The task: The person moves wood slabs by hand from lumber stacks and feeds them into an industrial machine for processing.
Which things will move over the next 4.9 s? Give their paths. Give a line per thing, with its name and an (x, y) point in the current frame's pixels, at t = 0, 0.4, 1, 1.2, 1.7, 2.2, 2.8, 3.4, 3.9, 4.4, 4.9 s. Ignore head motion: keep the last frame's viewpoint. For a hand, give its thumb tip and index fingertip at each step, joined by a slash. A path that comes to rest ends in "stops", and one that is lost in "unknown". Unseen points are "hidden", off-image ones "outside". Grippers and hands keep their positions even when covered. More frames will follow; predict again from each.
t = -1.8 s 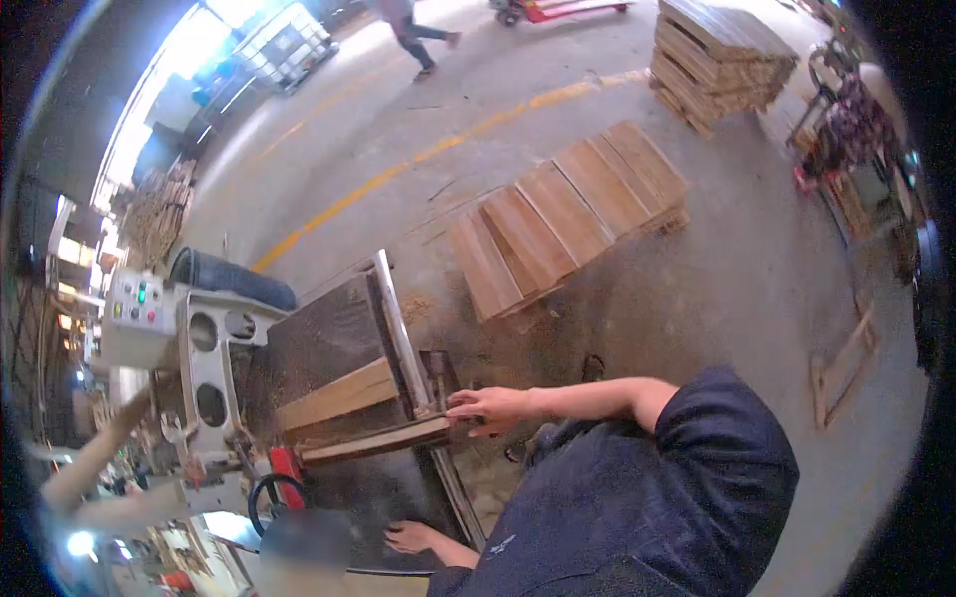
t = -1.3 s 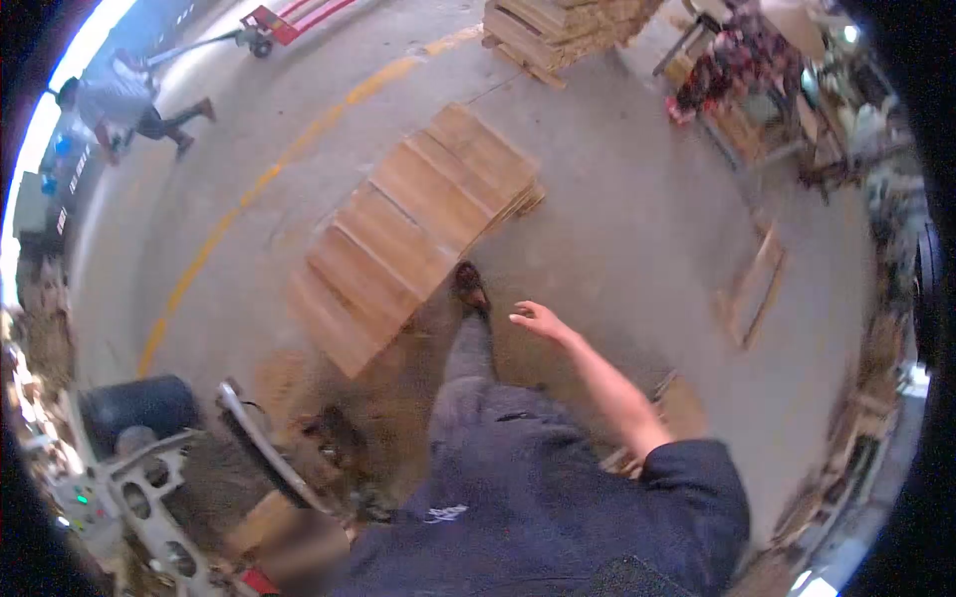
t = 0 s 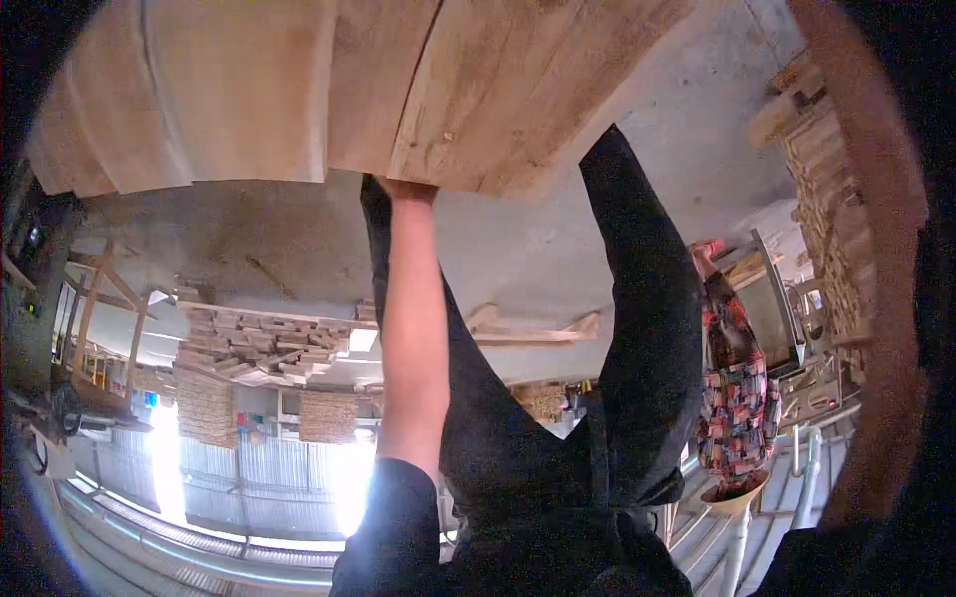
bundle of wood slabs: hidden hidden (520, 103) (533, 110) (666, 226) (269, 496) (133, 426) (94, 438) (98, 417) (101, 405) (102, 406)
cracked knotty wood slab: hidden hidden (552, 123) (565, 125) (673, 364) outside (160, 504) (112, 488) (99, 451) (93, 428) (89, 443)

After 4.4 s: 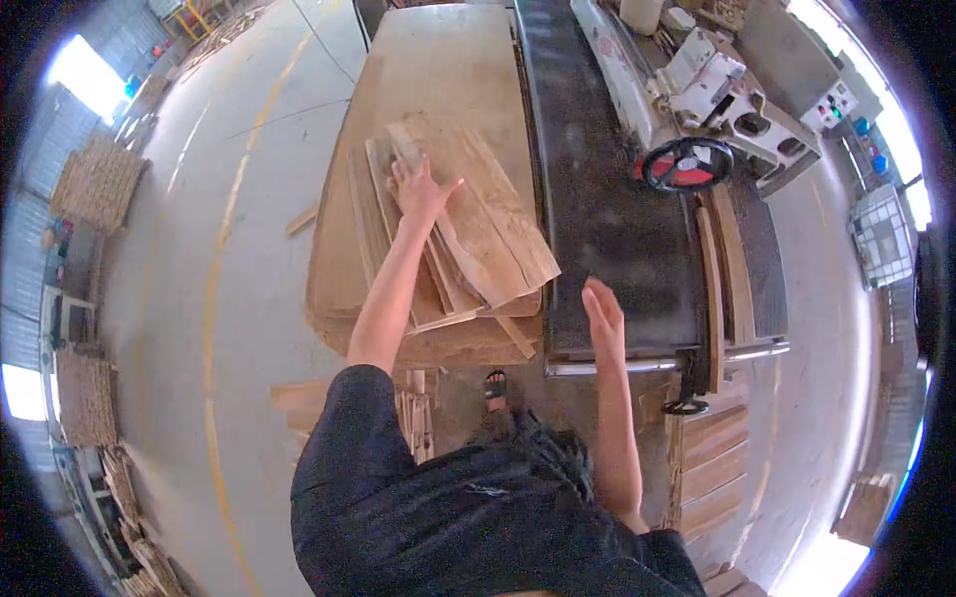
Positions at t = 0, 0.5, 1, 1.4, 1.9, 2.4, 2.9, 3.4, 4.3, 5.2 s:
cracked knotty wood slab: (475, 212) (513, 217) (541, 230) (616, 268) (666, 295) (668, 300) (674, 291) (674, 298) (678, 289) (665, 290)
left hand: (461, 180)/(423, 151) (544, 258)/(529, 229) (558, 257)/(520, 243) (632, 311)/(599, 297) (671, 352)/(653, 330) (671, 356)/(662, 326) (668, 388)/(669, 334) (670, 386)/(673, 344) (668, 385)/(672, 348) (637, 369)/(630, 321)
right hand: (586, 289)/(584, 280) (557, 324)/(565, 318) (679, 408)/(672, 396) (723, 358)/(734, 340) (716, 352)/(727, 335) (728, 358)/(733, 352) (723, 367)/(729, 360) (714, 374)/(726, 362) (719, 372)/(723, 363) (716, 369)/(718, 356)

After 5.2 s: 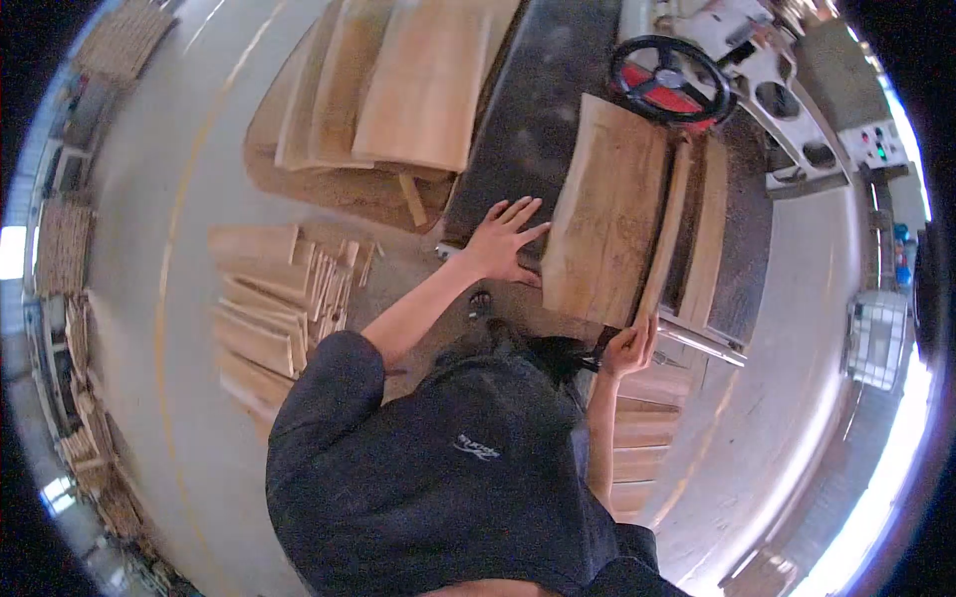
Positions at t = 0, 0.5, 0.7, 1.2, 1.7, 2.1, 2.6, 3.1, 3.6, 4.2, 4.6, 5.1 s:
left hand: (538, 282)/(546, 222) (446, 214)/(421, 199) (426, 207)/(402, 197) (426, 210)/(419, 216) (427, 228)/(425, 235) (404, 223)/(415, 228) (423, 230)/(426, 229) (432, 228)/(433, 227) (433, 231)/(439, 229) (442, 233)/(443, 234) (462, 239)/(450, 238) (469, 238)/(453, 235)

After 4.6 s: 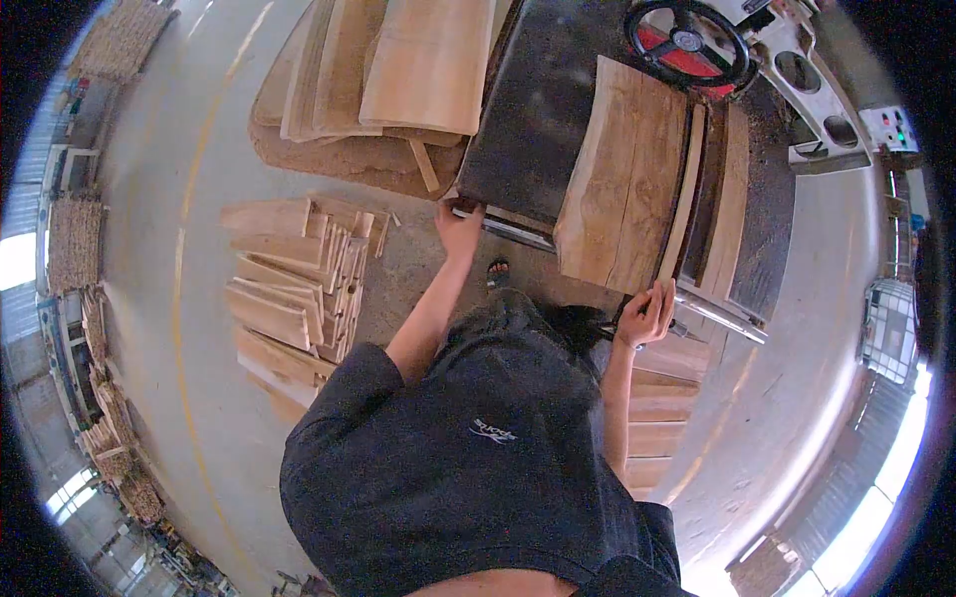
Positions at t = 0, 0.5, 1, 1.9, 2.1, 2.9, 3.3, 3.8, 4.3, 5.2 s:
left hand: (476, 204)/(464, 204) (484, 204)/(467, 201) (461, 201)/(455, 205) (457, 240)/(455, 242) (462, 237)/(458, 245) (449, 215)/(457, 230) (448, 221)/(444, 212) (451, 225)/(450, 222) (447, 228)/(442, 228) (454, 228)/(445, 234)

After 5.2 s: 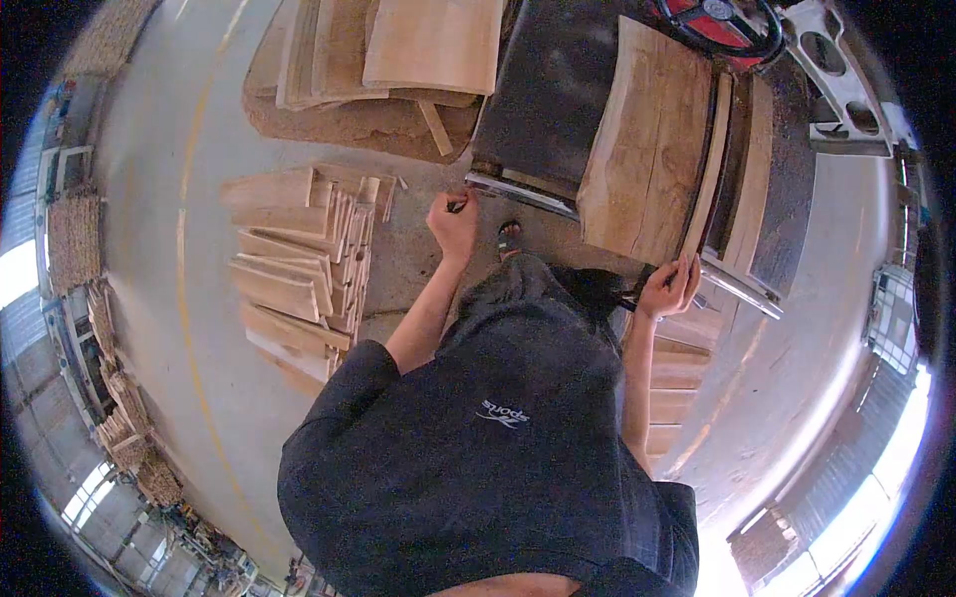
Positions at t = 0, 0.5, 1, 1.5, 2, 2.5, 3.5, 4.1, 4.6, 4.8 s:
left hand: (470, 194)/(461, 200) (474, 193)/(466, 199) (472, 192)/(464, 197) (490, 220)/(484, 218) (459, 190)/(452, 186) (463, 200)/(465, 195) (458, 192)/(449, 186) stops

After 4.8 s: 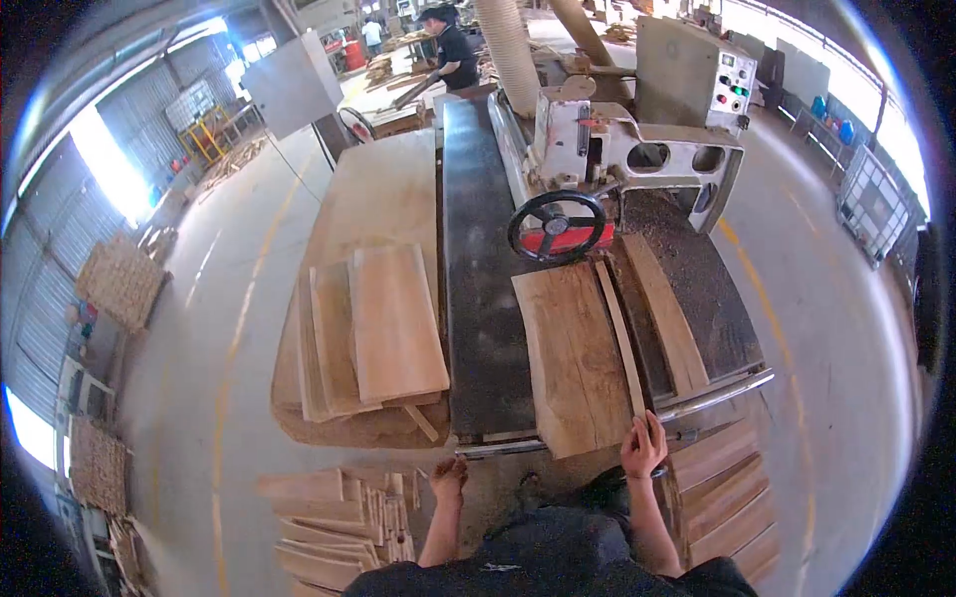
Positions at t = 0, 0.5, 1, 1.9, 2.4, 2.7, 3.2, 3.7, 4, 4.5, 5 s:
cracked knotty wood slab: (574, 358) (574, 358) (574, 358) (574, 358) (579, 340) (576, 300) (509, 247) (502, 198) (502, 198) hidden hidden
smooth pale wood slab: (397, 322) (397, 322) (397, 322) (397, 322) (397, 322) (397, 322) (397, 322) (426, 337) (501, 384) (570, 366) (568, 318)
left hand: (457, 459)/(451, 458) (459, 456)/(444, 449) (457, 460)/(457, 453) (529, 448)/(507, 429) (575, 381)/(554, 363) (565, 332)/(544, 318) (460, 286)/(448, 282) (433, 334)/(399, 328) (511, 390)/(476, 380) (579, 373)/(547, 362) (568, 326)/(544, 316)
right hand: (638, 428)/(638, 419) (639, 429)/(639, 418) (639, 430)/(640, 418) (638, 431)/(640, 419) (582, 449)/(601, 417) (576, 389)/(599, 361) (562, 329)/(579, 298) (554, 349)/(572, 321) (545, 434)/(573, 391) (583, 465)/(603, 432) (573, 415)/(599, 386)

